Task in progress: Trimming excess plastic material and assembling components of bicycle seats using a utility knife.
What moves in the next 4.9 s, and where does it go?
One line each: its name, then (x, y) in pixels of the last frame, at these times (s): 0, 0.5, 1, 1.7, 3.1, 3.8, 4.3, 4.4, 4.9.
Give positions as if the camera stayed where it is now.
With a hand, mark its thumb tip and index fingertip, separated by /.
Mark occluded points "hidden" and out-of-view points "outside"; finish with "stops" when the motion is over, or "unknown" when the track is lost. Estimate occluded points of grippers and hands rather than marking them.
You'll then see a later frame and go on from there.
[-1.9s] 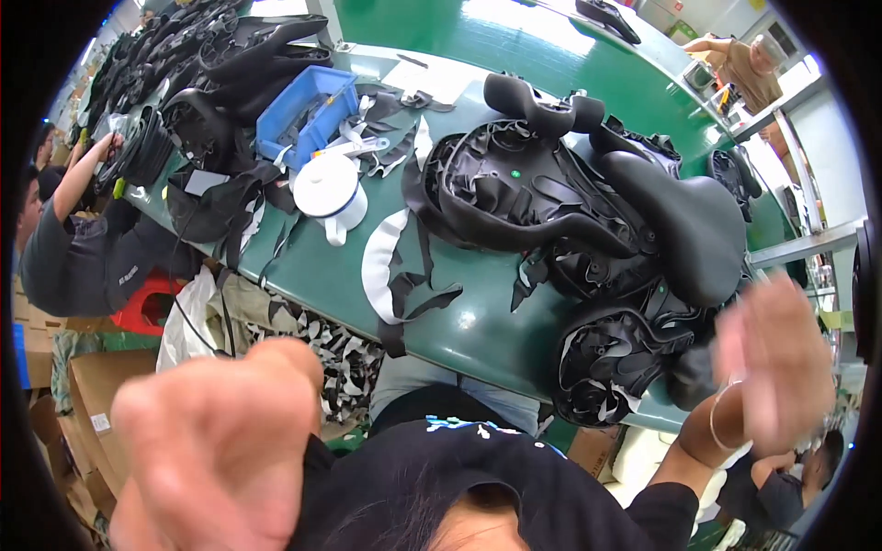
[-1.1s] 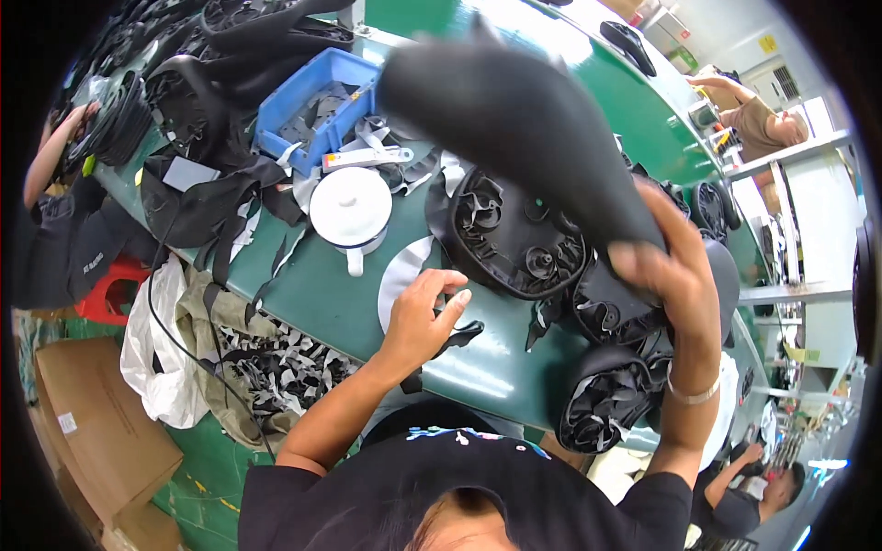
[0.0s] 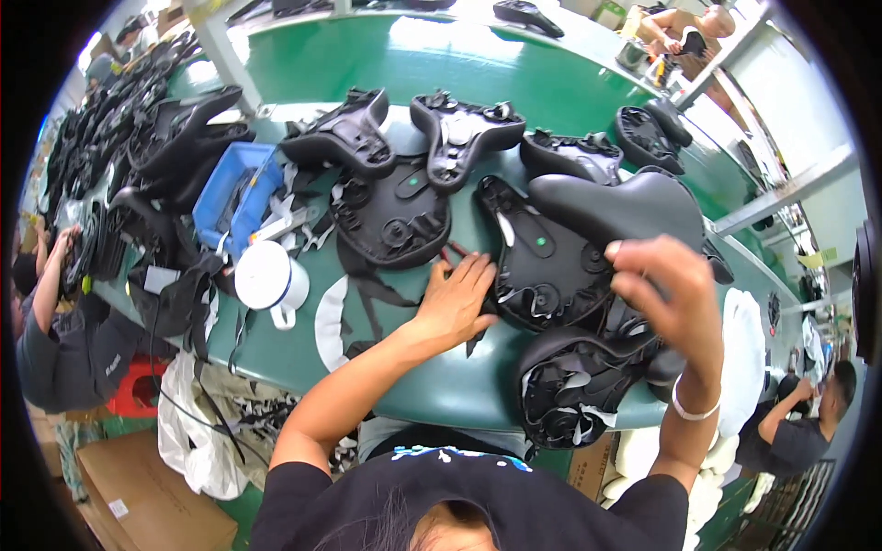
black bicycle saddle: (645, 139) (645, 139) (614, 110) (737, 292) (706, 315) stops
black bicycle saddle: (576, 386) (576, 386) (576, 386) (576, 386) (547, 399) (327, 78) (310, 113) stops
black bicycle saddle with green sticker: (540, 262) (540, 262) (540, 262) (540, 262) (504, 270) stops
red utility knife: hidden hidden hidden hidden (573, 316) (573, 316) (573, 316) (569, 304) (613, 376)
red-handled pliers: (452, 256) (452, 256) (439, 264) (431, 270) hidden (405, 296) stops
left hand: (491, 313)/(494, 270) (464, 323)/(459, 308) (460, 315)/(460, 301) (427, 310)/(431, 297) (437, 313)/(460, 291) (229, 84)/(251, 84) (216, 133)/(206, 135) (233, 121)/(223, 109) (503, 439)/(509, 423)
right hand: (618, 283)/(621, 256) (638, 131)/(639, 125) (609, 147)/(616, 123) (746, 337)/(756, 304) (619, 408)/(605, 385) (506, 242)/(518, 178) (580, 341)/(586, 327) (560, 347)/(566, 325) (633, 403)/(639, 371)

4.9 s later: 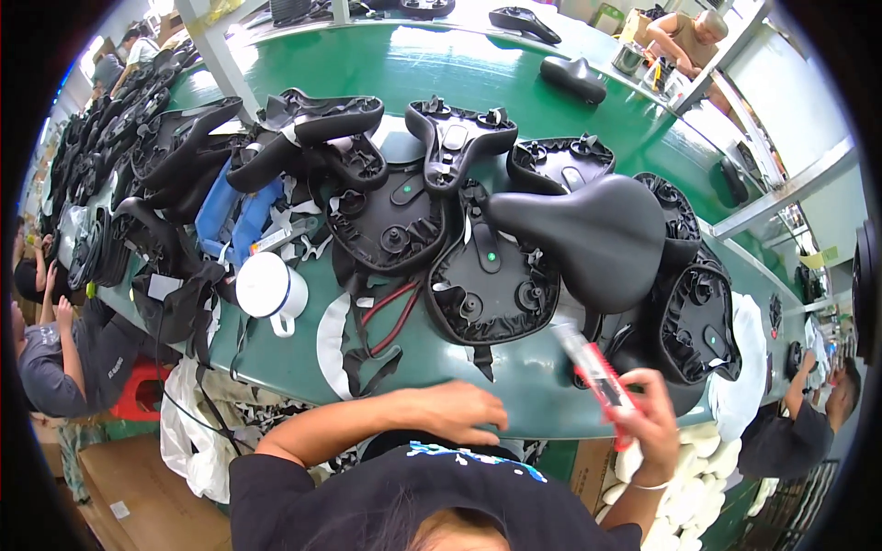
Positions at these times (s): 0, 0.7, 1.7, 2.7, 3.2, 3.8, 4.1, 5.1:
black bicycle saddle: (572, 79) (535, 72) (432, 310) (394, 389) (396, 396) (402, 412) (456, 415) (456, 415)
red utility knife: (598, 379) (558, 85) (444, 464) (500, 386) (483, 407) (504, 334) (486, 370) (486, 388)
black and grey strip of cover material: hidden hidden hidden hidden hidden (474, 354) (463, 368) (422, 290)
left hand: (493, 444)/(499, 428) (562, 445)/(564, 434) (385, 366)/(406, 369) (379, 335)/(385, 329) (363, 353)/(366, 350) (357, 396)/(333, 379) (456, 376)/(440, 368) (418, 347)/(410, 347)
right hand: (620, 405)/(626, 373) (546, 70)/(556, 75) (485, 433)/(457, 426) (518, 400)/(509, 368) (497, 432)/(483, 396) (492, 361)/(502, 315) (482, 398)/(490, 345) (503, 409)/(496, 372)

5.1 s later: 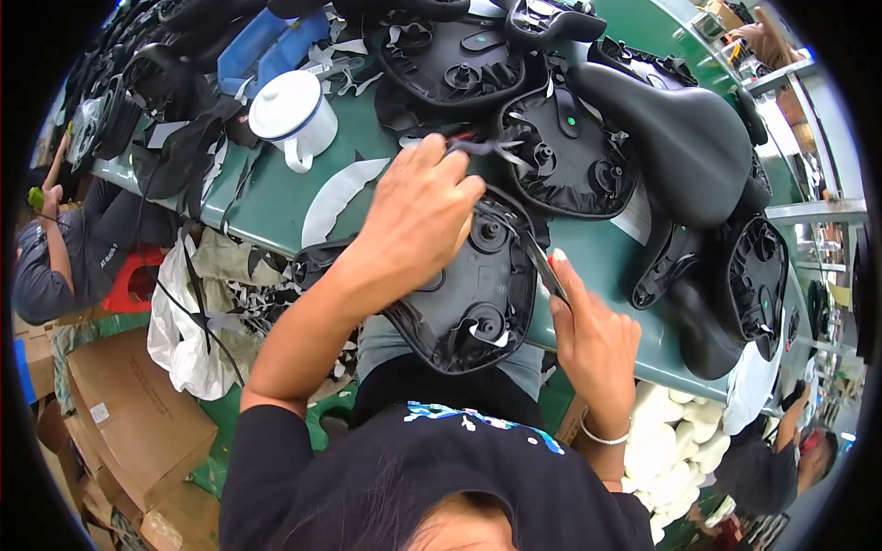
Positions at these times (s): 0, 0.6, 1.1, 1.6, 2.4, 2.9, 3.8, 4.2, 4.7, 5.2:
black bicycle saddle: (452, 287) (452, 287) (452, 287) (452, 287) (508, 263) (474, 257) (472, 263) (474, 283) outside outside
black bicycle saddle: (750, 117) (750, 117) (750, 117) (750, 117) (750, 117) (750, 117) (750, 117) (750, 117) (750, 117) (665, 15)
red utility knife: (547, 273) (535, 223) (596, 276) (592, 322) (565, 330) (573, 316) (552, 264) (578, 266) hidden (678, 50)
black and grey strip of cover material: (482, 149) (407, 254) (510, 222) (477, 198) (414, 157) (414, 157) (414, 157) (414, 157) hidden hidden
left hand: (473, 201)/(465, 198) (335, 276)/(394, 334) (494, 243)/(494, 227) unknown
right hand: (556, 308)/(561, 259) (587, 242)/(547, 211) (618, 308)/(602, 255) (594, 355)/(610, 300) (553, 354)/(587, 307) (565, 347)/(590, 298) (566, 324)/(571, 260) (541, 289)/(579, 262) unknown

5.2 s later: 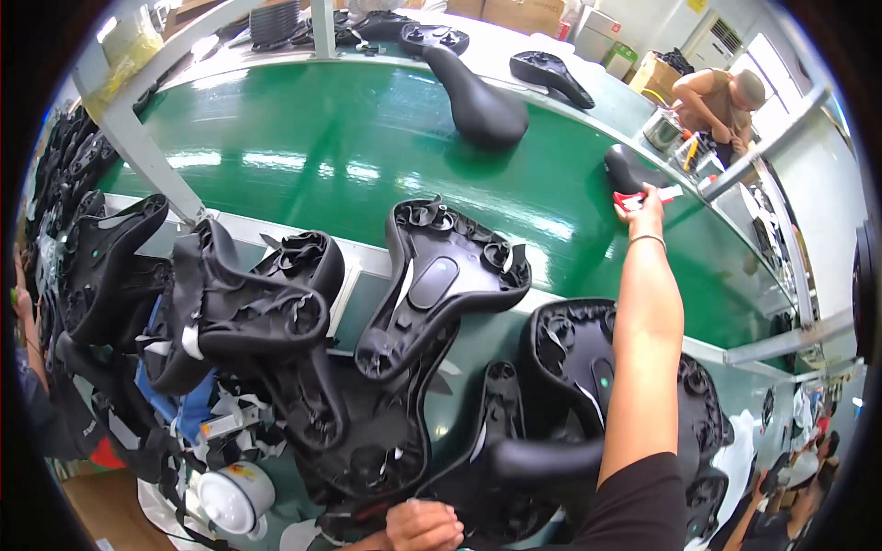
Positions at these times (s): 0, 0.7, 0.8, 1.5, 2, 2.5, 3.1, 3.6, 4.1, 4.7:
black bicycle saddle: (438, 280) (438, 280) (438, 280) (442, 357) (437, 542) stops
black bicycle saddle: (631, 171) (539, 339) (432, 466) (402, 543) outside outside outside stops
red utility knife: (642, 200) (579, 541) outside (534, 319) outside outside outside outside outside outside
black and grey strip of cover material: hidden hidden hidden hidden hidden hidden outside outside outside (367, 540)
left hand: (458, 528)/(455, 526) (334, 499)/(409, 454) (321, 484)/(410, 470) (348, 547)/(360, 507) outside/(377, 520) outside/(341, 543) outside outside outside (360, 523)/(360, 530)
right hand: (640, 180)/(646, 183) (587, 542)/(573, 531) outside (498, 356)/(514, 325) outside outside outside/(532, 532) outside outside outside

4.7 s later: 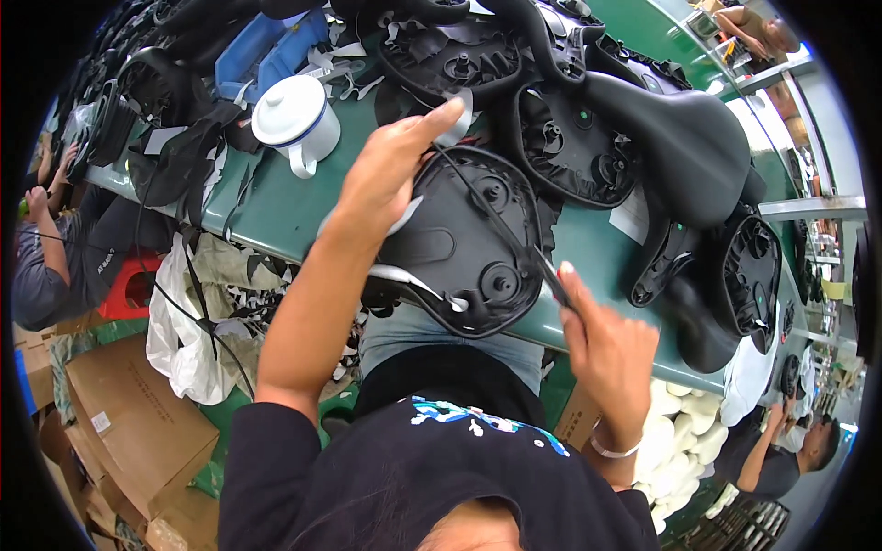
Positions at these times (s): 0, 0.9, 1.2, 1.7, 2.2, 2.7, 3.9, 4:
black bicycle saddle: (554, 30) (554, 30) (554, 30) (554, 30) (554, 30) (554, 30) (545, 9) (545, 12)
black bicycle saddle: (458, 245) (458, 245) (458, 245) (458, 245) (512, 282) outside stops
red utility knife: (553, 280) (598, 268) (606, 281) (595, 347) (621, 247) (572, 274) (632, 232) (634, 236)
black and grey strip of cover material: (452, 138) (518, 142) (555, 196) (505, 113) (537, 172) (491, 155) (453, 136) (453, 136)
left hand: (450, 113)/(441, 138) (525, 234)/(509, 216) (529, 211)/(514, 228) outside/(341, 19) (494, 192)/(474, 139) (525, 234)/(511, 238) (531, 11)/(495, 14) (524, 7)/(495, 14)
right hand: (571, 314)/(571, 268) (626, 297)/(607, 249) (631, 315)/(612, 268) (591, 386)/(609, 336) (572, 268)/(638, 230) (582, 323)/(589, 269) (641, 236)/(622, 223) (640, 241)/(622, 229)

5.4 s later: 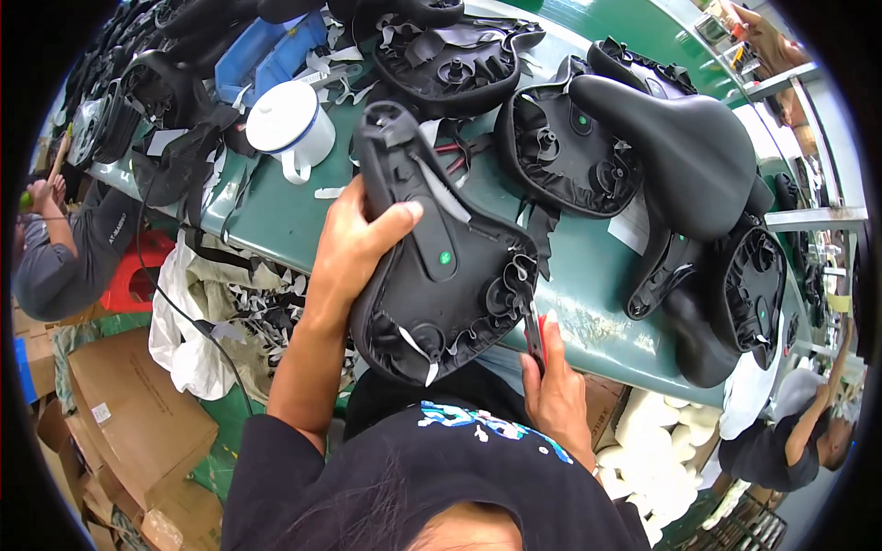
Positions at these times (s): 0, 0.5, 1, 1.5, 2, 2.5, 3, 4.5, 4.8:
black bicycle saddle: (441, 262) (488, 295) (488, 295) (488, 295) (488, 295) (488, 295) (488, 295) hidden hidden
black bicycle saddle: (685, 152) (685, 152) (685, 152) (685, 152) (685, 152) (685, 152) (685, 152) (466, 236) (451, 243)
red utility knife: (536, 337) (614, 212) (559, 267) (541, 287) (564, 237) (588, 286) (548, 367) (605, 300) (580, 277)
black and grey strip of cover material: hidden (558, 248) (503, 213) (489, 122) (389, 242) (486, 257) (298, 171) hidden hidden
left hand: (412, 206)/(406, 185) (419, 233)/(387, 193) (512, 183)/(510, 211) (495, 144)/(472, 158) (274, 211)/(322, 276) (564, 234)/(542, 231) (106, 198)/(133, 176) (461, 180)/(470, 164) (453, 172)/(456, 164)
right hand: (524, 361)/(555, 310) (585, 243)/(610, 201) (568, 307)/(574, 253) (541, 324)/(562, 279) (610, 260)/(580, 219) (601, 318)/(601, 266) (545, 396)/(572, 355) (594, 317)/(626, 269) (579, 303)/(559, 265)

